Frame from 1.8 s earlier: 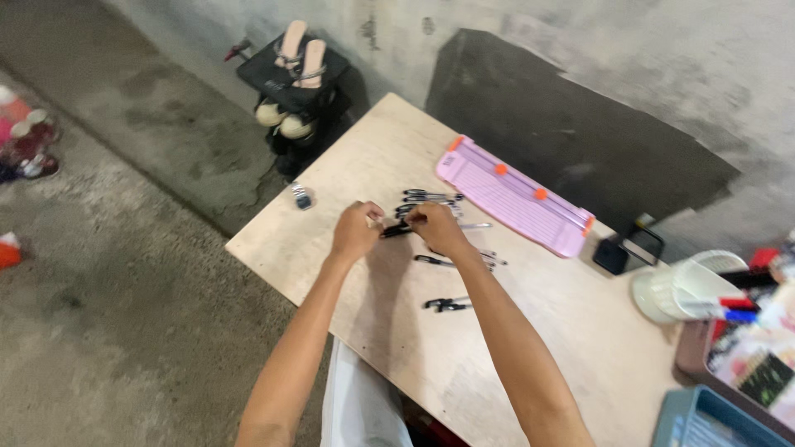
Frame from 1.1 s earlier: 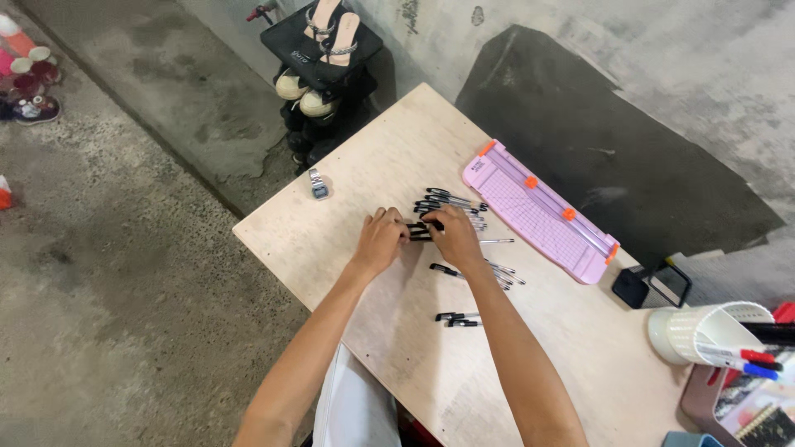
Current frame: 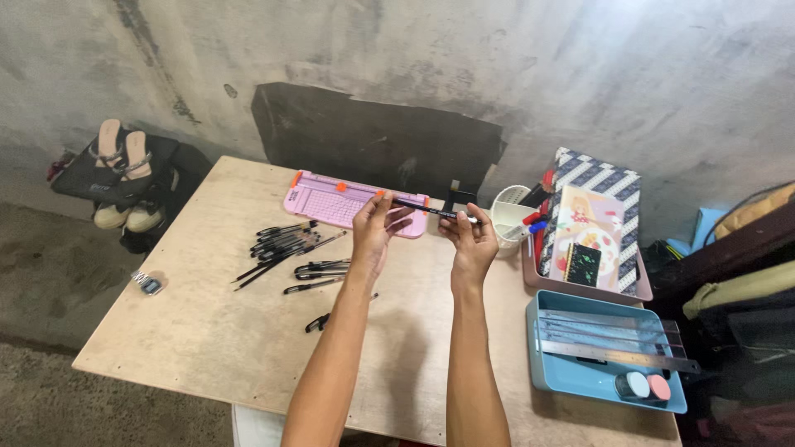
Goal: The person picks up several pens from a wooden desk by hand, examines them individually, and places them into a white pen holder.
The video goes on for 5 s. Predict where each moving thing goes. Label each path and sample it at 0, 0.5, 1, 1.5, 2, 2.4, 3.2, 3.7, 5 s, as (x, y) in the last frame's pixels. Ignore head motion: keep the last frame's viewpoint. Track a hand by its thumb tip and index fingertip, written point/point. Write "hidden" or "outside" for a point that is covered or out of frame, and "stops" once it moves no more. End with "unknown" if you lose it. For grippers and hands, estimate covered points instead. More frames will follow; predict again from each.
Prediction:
black pencil: (429, 210) (444, 220) (450, 222) (444, 227) stops
left hand: (389, 195)/(397, 197) (447, 219)/(447, 216) (410, 209)/(437, 216) (445, 225)/(430, 217) (407, 209)/(426, 212) (421, 212)/(426, 212) (404, 207)/(421, 208) (433, 216)/(418, 212) (432, 217)/(430, 215)
right hand: (463, 215)/(466, 205) (472, 224)/(483, 212) (496, 230)/(494, 222) (486, 235)/(482, 224) (486, 228)/(485, 221) (483, 229)/(482, 214) (483, 225)/(486, 213) (479, 230)/(479, 217) (481, 233)/(479, 220)

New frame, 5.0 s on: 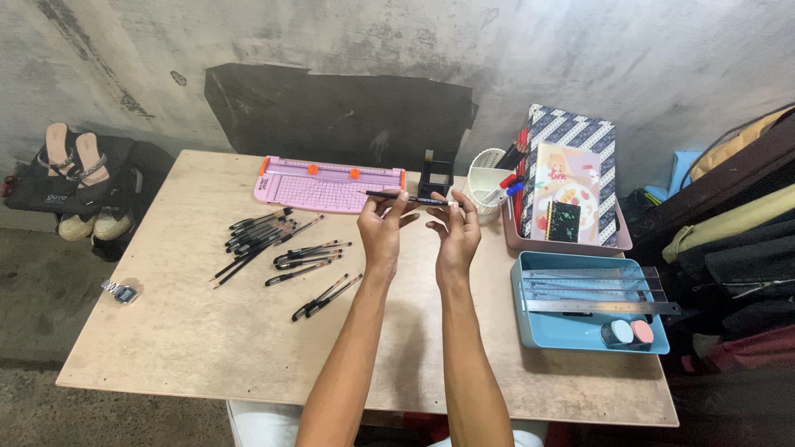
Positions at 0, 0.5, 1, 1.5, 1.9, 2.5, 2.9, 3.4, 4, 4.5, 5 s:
black pencil: (412, 199) (412, 199) (412, 199) (414, 202) (416, 201) (414, 200) (414, 201) (423, 202) (499, 157) (515, 135) (509, 143)
left hand: (403, 195)/(401, 193) (384, 190)/(402, 192) (379, 190)/(397, 192) (393, 195)/(400, 194) (382, 194)/(399, 192) (389, 193)/(395, 184) (388, 194)/(395, 186) (393, 194)/(404, 190) (503, 159)/(501, 147) (511, 142)/(512, 134) (505, 148)/(504, 134)
right hand: (455, 205)/(452, 192) (454, 201)/(453, 192) (452, 205)/(454, 192) (453, 205)/(455, 194) (460, 206)/(458, 192) (458, 204)/(454, 193) (458, 205)/(458, 194) (462, 206)/(462, 200) (518, 163)/(529, 146) (524, 122)/(528, 117) (513, 142)/(516, 130)

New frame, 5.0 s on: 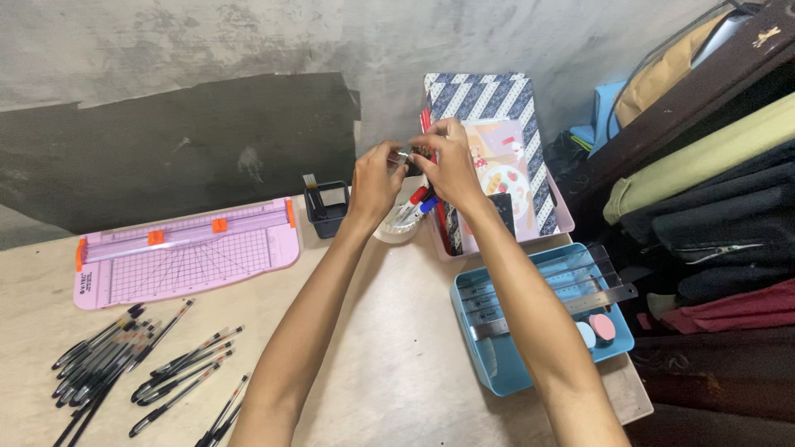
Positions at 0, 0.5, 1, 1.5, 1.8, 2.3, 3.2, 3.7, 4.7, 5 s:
black pencil: (97, 405) (97, 405) (97, 405) (97, 405) (97, 405) (123, 378) (61, 380) (194, 286) (310, 262) (299, 265)
left hand: (405, 166)/(400, 147) (408, 172)/(407, 157) (394, 172)/(394, 151) (295, 235)/(291, 221) (121, 337)/(111, 325) (55, 429)/(55, 427) outside (96, 344)/(99, 334) (306, 286)/(282, 276) (237, 287)/(270, 279)
right hand: (412, 157)/(413, 141) (424, 167)/(424, 152) (427, 171)/(432, 145) (332, 203)/(325, 186) (176, 298)/(162, 293) (100, 391)/(84, 394) (52, 402)/(46, 388) (226, 305)/(231, 280) (333, 277)/(353, 253) (343, 273)/(337, 256)

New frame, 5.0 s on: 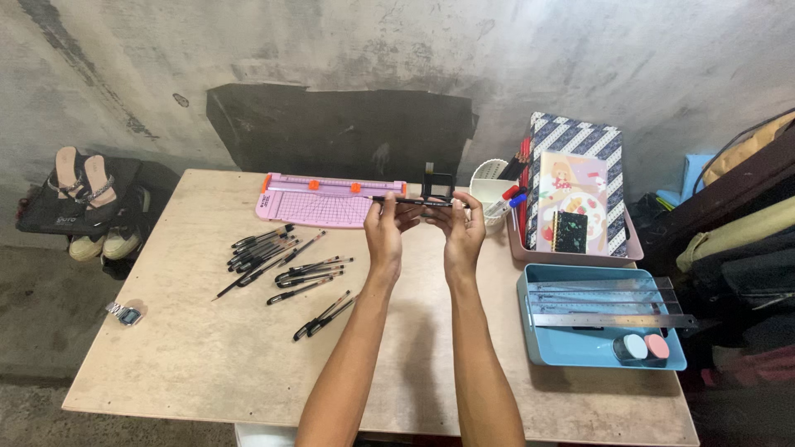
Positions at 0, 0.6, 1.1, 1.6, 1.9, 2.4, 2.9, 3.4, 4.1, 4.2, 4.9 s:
black pencil: (419, 202) (405, 206) (402, 204) (405, 210) (405, 209) (422, 213) (419, 221) (397, 221) (516, 153) (519, 146) (505, 157)
left hand: (389, 194)/(405, 199) (413, 205)/(395, 199) (368, 202)/(384, 196) (384, 201)/(388, 202) (356, 202)/(392, 200) (403, 208)/(404, 206) (397, 215)/(406, 217) (382, 216)/(389, 220) (516, 159)/(510, 153) (516, 154)/(511, 148) (497, 164)/(498, 157)
right hand: (458, 200)/(453, 193) (444, 204)/(439, 197) (445, 207)/(442, 194) (428, 207)/(439, 196) (456, 208)/(441, 199) (470, 218)/(458, 201) (460, 221)/(463, 204) (446, 229)/(437, 215) (526, 139)/(532, 135) (530, 132)/(535, 131) (509, 157)/(515, 149)

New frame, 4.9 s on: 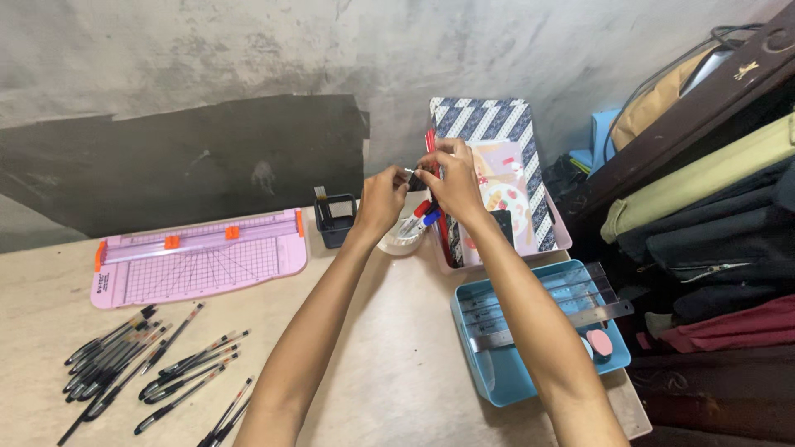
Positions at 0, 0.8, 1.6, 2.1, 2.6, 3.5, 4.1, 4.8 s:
black pencil: (414, 175) (414, 179) (406, 189) hidden hidden hidden hidden hidden
black pencil: (92, 405) (92, 405) (92, 405) (92, 405) (92, 405) (55, 397) (170, 313) (305, 309)
left hand: (406, 185)/(405, 175) (407, 189)/(402, 179) (375, 197)/(363, 188) (177, 326)/(167, 321) (51, 427)/(40, 417) (26, 426)/(31, 414) (114, 332)/(119, 300) (308, 310)/(271, 299)
right hand: (418, 175)/(423, 164) (425, 185)/(424, 172) (434, 181)/(430, 167) (224, 283)/(214, 279) (109, 372)/(93, 371) (77, 390)/(74, 382) (223, 299)/(234, 267) (338, 303)/(360, 273)

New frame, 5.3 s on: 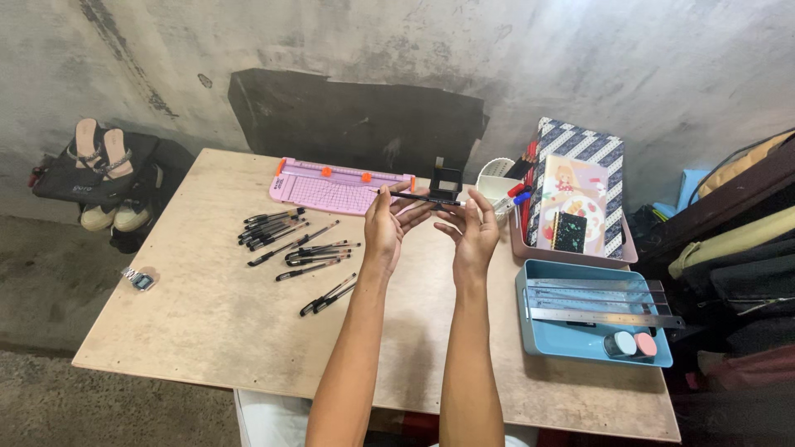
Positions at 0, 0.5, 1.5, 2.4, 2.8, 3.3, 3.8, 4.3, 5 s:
black pencil: (420, 199) (419, 197) (428, 195) (421, 195) (424, 197) (425, 195) (422, 197) (425, 193) (466, 187)
left hand: (381, 188)/(408, 183) (381, 186)/(406, 191) (403, 184)/(412, 183) (417, 196)/(408, 178) (429, 197)/(412, 188) (393, 184)/(411, 180) (407, 188)/(408, 191) (386, 186)/(410, 187) (457, 181)/(456, 176)
right hand: (472, 202)/(467, 191) (466, 200)/(461, 197) (466, 196)/(466, 189) (456, 199)/(460, 187) (455, 199)/(463, 188) (474, 198)/(467, 183) (466, 198)/(458, 187) (475, 200)/(469, 186) (512, 200)/(496, 195)

